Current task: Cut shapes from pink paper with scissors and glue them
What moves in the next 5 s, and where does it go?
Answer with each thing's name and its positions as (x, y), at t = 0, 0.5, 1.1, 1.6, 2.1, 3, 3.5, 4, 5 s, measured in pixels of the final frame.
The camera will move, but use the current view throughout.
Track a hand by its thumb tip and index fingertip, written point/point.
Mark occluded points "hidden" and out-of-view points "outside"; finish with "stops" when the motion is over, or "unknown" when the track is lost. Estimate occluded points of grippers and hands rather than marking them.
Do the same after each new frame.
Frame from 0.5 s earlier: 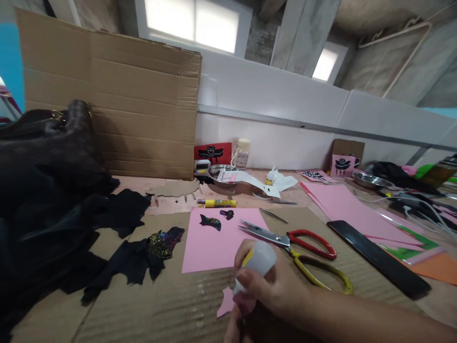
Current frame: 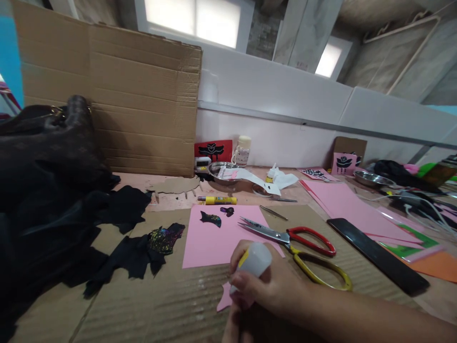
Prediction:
white glue bottle with yellow label: (252, 264) (253, 254) (249, 256) (246, 256) (246, 259) (248, 261) (249, 261) (250, 254) (241, 259)
right hand: (227, 279)/(232, 276) (237, 248)/(242, 266) (230, 255)/(233, 266) (228, 255)/(232, 266) (226, 261)/(232, 271) (225, 277)/(232, 275) (227, 280)/(231, 276) (230, 255)/(238, 268) (223, 260)/(231, 269)

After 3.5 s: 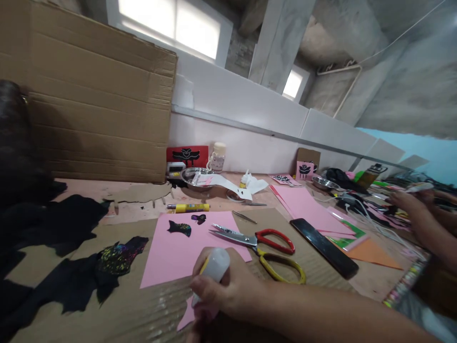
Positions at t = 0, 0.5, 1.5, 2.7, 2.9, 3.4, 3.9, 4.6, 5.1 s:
white glue bottle with yellow label: (212, 270) (212, 263) (203, 269) (203, 271) (203, 271) (205, 270) (208, 267) (210, 268) (207, 274)
right hand: (185, 294)/(194, 288) (190, 267)/(201, 278) (182, 273)/(193, 281) (180, 281)/(191, 282) (181, 282)/(191, 284) (182, 280)/(195, 282) (184, 274)/(196, 278) (183, 276)/(201, 286) (175, 291)/(190, 290)

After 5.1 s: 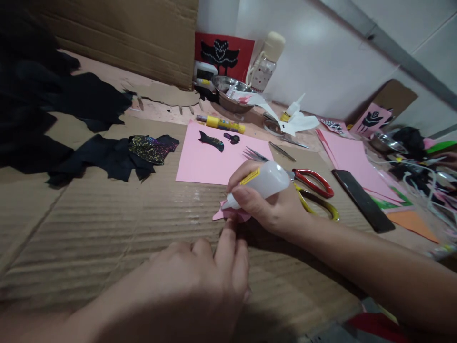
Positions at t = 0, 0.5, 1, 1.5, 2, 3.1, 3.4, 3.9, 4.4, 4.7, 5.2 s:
white glue bottle with yellow label: (259, 184) (260, 183) (255, 181) (255, 190) (247, 188) (247, 187) (248, 187) (251, 188) (252, 187) (252, 189) (253, 191)
left hand: (227, 269)/(235, 240) (237, 273)/(239, 240) (232, 273)/(235, 239) (218, 281)/(227, 250) (223, 283)/(234, 243) (217, 287)/(231, 247) (214, 291)/(227, 252) (217, 289)/(227, 257) (218, 280)/(225, 255) (218, 279)/(228, 249) (220, 275)/(230, 246)
right hand: (222, 189)/(232, 194) (225, 186)/(235, 196) (214, 195)/(232, 194) (214, 203)/(229, 203) (210, 193)/(223, 201) (209, 196)/(225, 200) (210, 196)/(224, 200) (212, 193)/(227, 200) (211, 194)/(228, 203) (210, 201)/(231, 205) (211, 204)/(230, 203)

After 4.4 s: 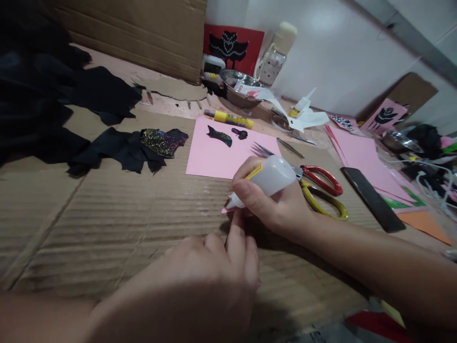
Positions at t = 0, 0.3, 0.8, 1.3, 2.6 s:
white glue bottle with yellow label: (264, 180) (264, 183) (265, 184) (268, 180) (270, 187)
left hand: (226, 271)/(233, 247) (227, 269)/(235, 242) (229, 266)/(238, 239) (231, 269)/(237, 241) (227, 264)/(236, 243)
right hand: (225, 186)/(239, 196) (223, 193)/(242, 198) (224, 196)/(240, 196) (225, 188)/(243, 192) (224, 196)/(243, 201)

